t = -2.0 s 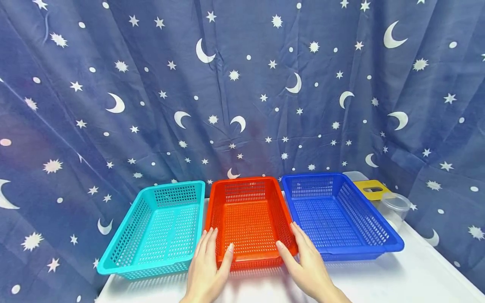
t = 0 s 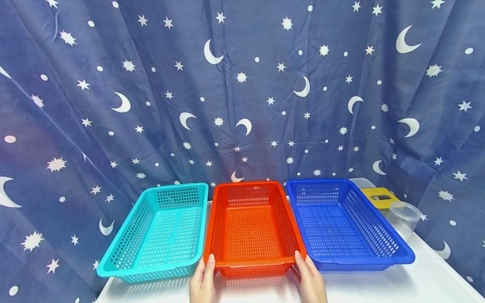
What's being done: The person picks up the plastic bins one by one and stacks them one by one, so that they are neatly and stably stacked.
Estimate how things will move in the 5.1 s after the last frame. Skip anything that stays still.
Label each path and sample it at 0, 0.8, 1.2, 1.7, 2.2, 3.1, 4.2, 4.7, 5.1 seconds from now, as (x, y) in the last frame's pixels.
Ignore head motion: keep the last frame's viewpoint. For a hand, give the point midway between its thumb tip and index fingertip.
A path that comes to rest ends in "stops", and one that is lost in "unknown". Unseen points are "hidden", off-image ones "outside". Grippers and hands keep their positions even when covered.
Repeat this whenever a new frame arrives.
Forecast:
red plastic basket: (252, 227) (253, 208) (249, 196) (243, 190) (238, 188) (224, 189) (208, 186) (201, 188) (195, 190)
left hand: (212, 253) (211, 228) (206, 211) (201, 203) (196, 203) (179, 204) (157, 204) (147, 206) (139, 208)
right hand: (297, 248) (298, 231) (296, 213) (289, 199) (285, 196) (266, 200) (252, 201) (245, 205) (239, 208)

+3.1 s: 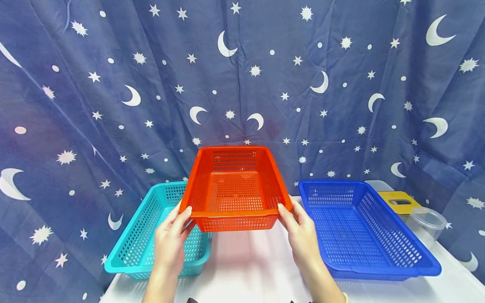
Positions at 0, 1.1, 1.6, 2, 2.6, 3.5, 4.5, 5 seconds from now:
red plastic basket: (235, 188) (219, 185) (211, 186) (205, 188) (200, 190) (183, 193) (178, 202) (177, 202)
left hand: (188, 202) (165, 202) (155, 203) (148, 205) (141, 209) (118, 214) (116, 216) (115, 217)
right hand: (279, 201) (264, 202) (256, 206) (250, 209) (244, 210) (226, 211) (217, 218) (216, 218)

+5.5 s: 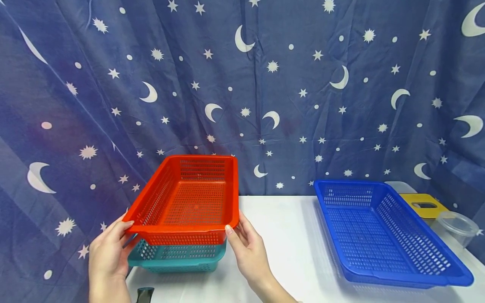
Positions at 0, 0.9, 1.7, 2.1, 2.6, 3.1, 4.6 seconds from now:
red plastic basket: (192, 200) (188, 209) (189, 214) (191, 215) (205, 215) (218, 216) (257, 211)
turquoise plastic basket: (180, 257) (180, 257) (180, 257) (180, 257) (191, 268) (212, 265) (258, 253)
left hand: (133, 214) (131, 222) (131, 233) (136, 233) (152, 232) (169, 230) (213, 220)
right hand: (230, 217) (224, 225) (222, 234) (223, 238) (236, 239) (254, 239) (321, 216)

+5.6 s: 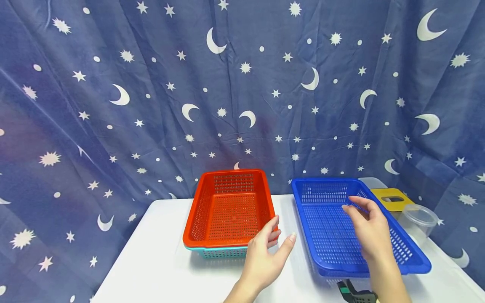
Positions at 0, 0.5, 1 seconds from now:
left hand: (286, 226) (311, 237) (312, 244)
right hand: (350, 200) (381, 204) (398, 212)

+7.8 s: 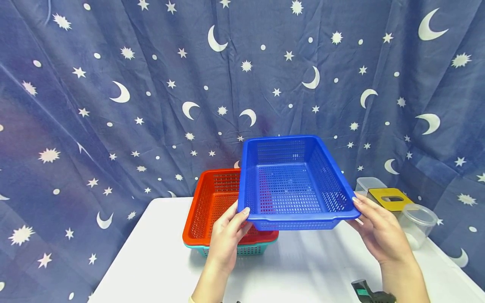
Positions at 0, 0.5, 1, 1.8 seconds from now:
right hand: (350, 198) (343, 198) (337, 198) unknown

